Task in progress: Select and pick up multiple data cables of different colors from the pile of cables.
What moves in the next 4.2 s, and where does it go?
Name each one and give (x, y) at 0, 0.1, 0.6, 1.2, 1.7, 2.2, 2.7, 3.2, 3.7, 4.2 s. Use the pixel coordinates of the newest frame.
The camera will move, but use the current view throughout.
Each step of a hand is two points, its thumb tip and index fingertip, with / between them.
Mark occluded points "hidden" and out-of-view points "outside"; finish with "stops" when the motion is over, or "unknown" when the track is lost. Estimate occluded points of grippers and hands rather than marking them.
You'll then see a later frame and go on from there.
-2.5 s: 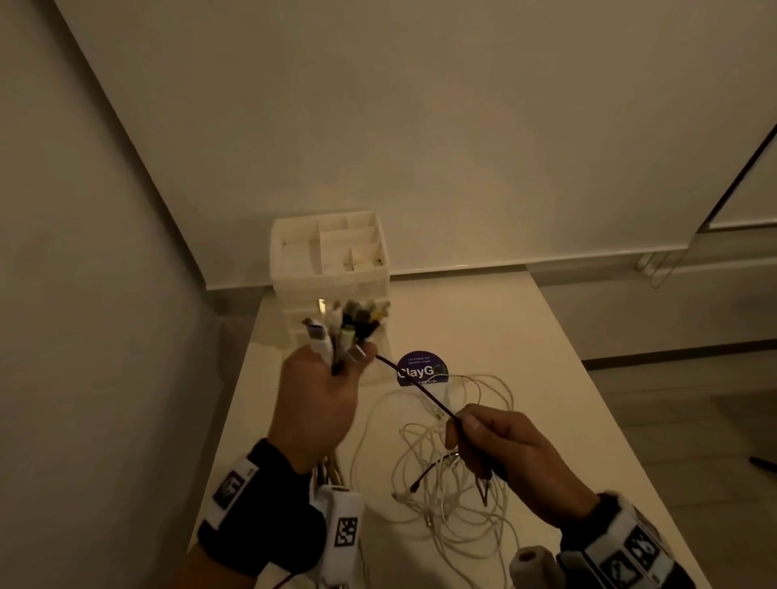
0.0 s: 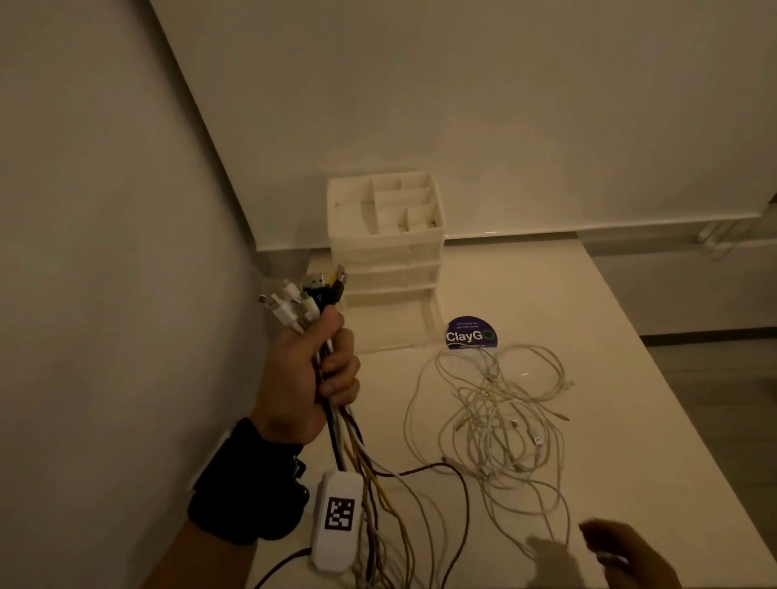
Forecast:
bundle of multicolored data cables: (325, 370) (337, 376) (309, 407) (331, 404) (368, 392) (384, 359) (424, 325) (454, 307) (454, 317) (340, 298)
black data cable: (455, 476) (436, 485) hidden hidden (460, 494) (470, 466) (482, 441) (468, 432) (454, 423) (441, 415)
white data cable: hidden hidden hidden hidden (481, 411) (514, 381) (536, 318) (496, 341) (476, 311) (452, 333)
left hand: (335, 308)/(327, 342) (347, 313)/(338, 354) (294, 317)/(299, 364) (328, 347)/(335, 344) (372, 329)/(371, 337) (396, 298)/(385, 322) (430, 272)/(426, 294) (476, 255)/(472, 286) (456, 260)/(464, 299) (312, 219)/(324, 262)
right hand: (593, 515)/(580, 487) (528, 492)/(513, 444) (353, 555)/(374, 573) outside/(411, 568) (484, 415)/(478, 406) (489, 366)/(494, 370) (526, 271)/(519, 282) (490, 269)/(483, 273) (468, 315)/(481, 315) (508, 358)/(509, 375)

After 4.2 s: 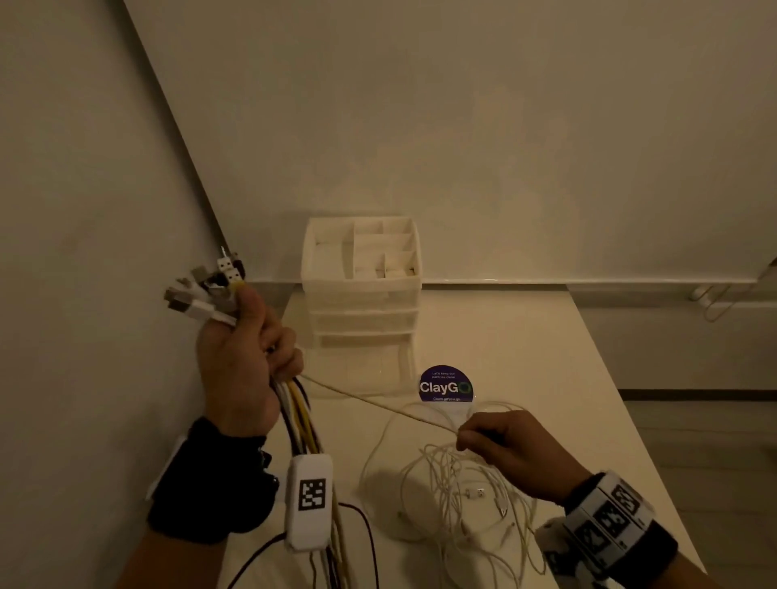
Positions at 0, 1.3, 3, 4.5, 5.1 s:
bundle of multicolored data cables: (267, 370) (300, 386) (242, 463) (254, 469) (238, 479)
black data cable: (362, 516) (375, 547) outside hidden outside
white data cable: (395, 410) (415, 434) (301, 549) outside hidden
left hand: (245, 284)/(252, 331) (341, 343)/(341, 327) (264, 387)/(242, 427) (225, 400)/(222, 444) (246, 414)/(244, 431)
right hand: (462, 436)/(462, 455) (494, 426)/(522, 460) outside/(488, 574) outside (427, 536)/(425, 523)

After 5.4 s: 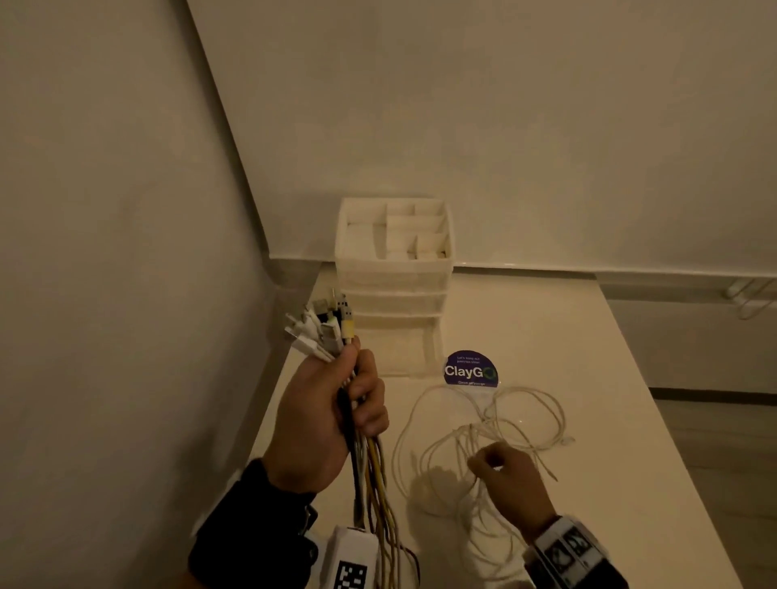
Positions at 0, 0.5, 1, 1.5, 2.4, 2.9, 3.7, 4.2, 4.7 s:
bundle of multicolored data cables: (352, 407) (452, 380) (447, 384) (349, 337) (342, 346) (438, 377) (413, 394) (326, 420) (332, 449)
black data cable: (413, 559) (417, 537) (421, 517) (425, 497) (420, 514) (434, 535) (442, 575) (397, 588) outside
white data cable: (480, 468) (511, 358) (477, 370) (439, 449) (449, 367) (474, 434) (486, 434) (475, 565) (357, 547)
left hand: (357, 348)/(357, 374) (472, 331)/(463, 369) (454, 307)/(477, 354) (399, 295)/(373, 319) (376, 303)/(370, 337) (479, 393)/(476, 392) (444, 395)/(438, 403) (353, 399)/(346, 394) (363, 383)/(344, 411)
right hand: (472, 459)/(477, 469) (511, 340)/(498, 358) (474, 384)/(486, 390) (519, 425)/(550, 469) (518, 415)/(521, 451) (494, 418)/(532, 461) (516, 460)/(498, 479) unknown

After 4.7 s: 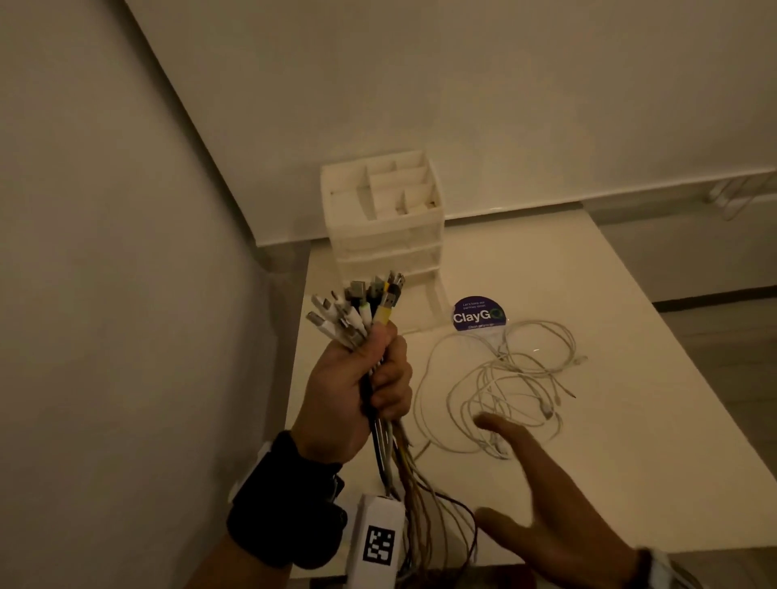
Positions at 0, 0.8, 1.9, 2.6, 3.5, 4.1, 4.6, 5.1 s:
bundle of multicolored data cables: (376, 389) (362, 375) (509, 366) (500, 300) (458, 305) (409, 284) (461, 294) (362, 290)
black data cable: (466, 512) hidden (638, 486) hidden hidden (493, 449) (517, 465) (482, 459)
white data cable: hidden (567, 401) (569, 367) (577, 243) (512, 281) (533, 344) (551, 274) (493, 258)
left hand: (394, 323)/(379, 355) (382, 291)/(381, 324) (515, 310)/(501, 324) (507, 250)/(495, 272) (449, 245)/(478, 286) (463, 271)/(448, 287) (491, 275)/(494, 304) (387, 257)/(384, 298)
right hand: (467, 513)/(469, 409) (440, 554)/(483, 571) (568, 389)/(556, 386) (551, 230)/(527, 235) (482, 308)/(500, 320) (546, 335)/(585, 362) (555, 291)/(568, 328) (541, 318)/(552, 344)

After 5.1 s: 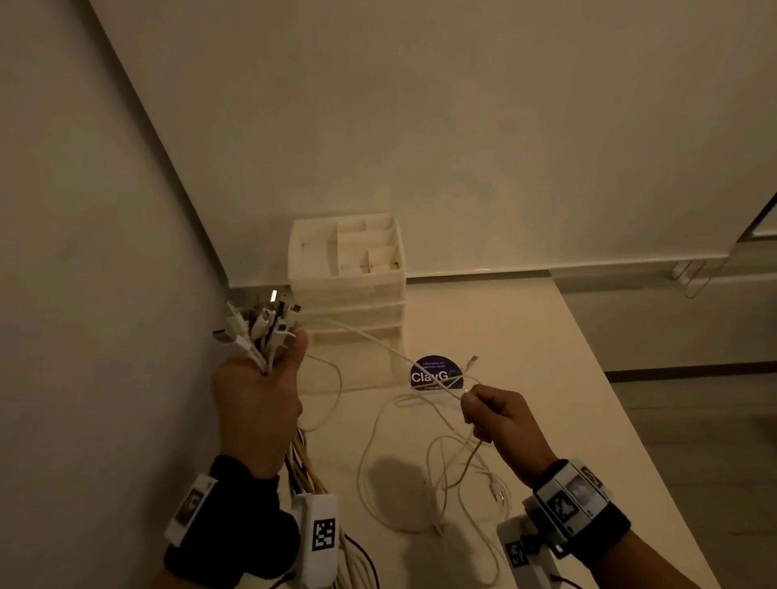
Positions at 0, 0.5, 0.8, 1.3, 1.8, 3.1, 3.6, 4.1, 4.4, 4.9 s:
bundle of multicolored data cables: (273, 364) (403, 361) (264, 338) (391, 369) (246, 348) (234, 366) (250, 400) (266, 435) (276, 457) (273, 467)
black data cable: (365, 556) (383, 561) (370, 537) (366, 565) (333, 538) (324, 536) (319, 575) outside outside hidden
white data cable: (388, 349) (438, 435) (383, 349) (425, 419) (355, 361) (380, 391) (359, 440) (334, 501) (315, 546) hidden
left hand: (300, 333)/(298, 372) (413, 372)/(425, 378) (292, 303)/(293, 333) (411, 381)/(419, 406) (275, 316)/(278, 341) (261, 318)/(249, 374) unknown
right hand: (464, 398)/(473, 425) (437, 363)/(430, 397) (458, 396)/(455, 423) (413, 377)/(419, 407) (424, 388)/(429, 413) (495, 455)/(517, 495) unknown

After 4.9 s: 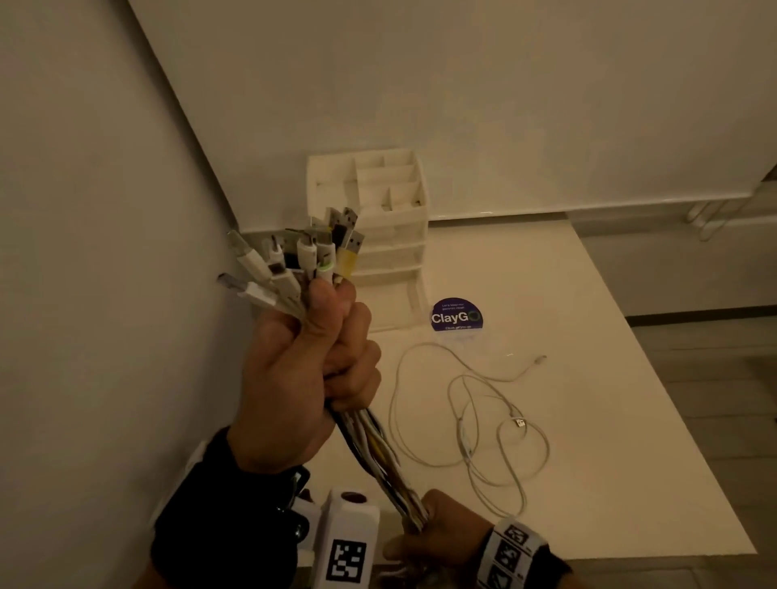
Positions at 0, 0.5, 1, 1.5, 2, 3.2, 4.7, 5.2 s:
bundle of multicolored data cables: (338, 383) (356, 362) (416, 312) (419, 297) (424, 275) (268, 303) (475, 297) (356, 325)
white data cable: (467, 425) (467, 425) (490, 407) (479, 373) (482, 228) (433, 351) (550, 353) (501, 345)
left hand: (331, 283)/(325, 330) (367, 244)/(375, 295) (401, 235)/(416, 264) (408, 231)/(415, 265) (431, 218)/(425, 268) (315, 263)/(303, 297) (499, 300)/(502, 335) (366, 278)/(374, 307)
right hand: (378, 549)/(422, 552) (412, 540)/(425, 541) (529, 380)/(543, 390) (513, 359)/(518, 367) (465, 258)/(454, 278) (491, 347)/(508, 379) (539, 297)/(535, 337) (569, 431)/(584, 468)

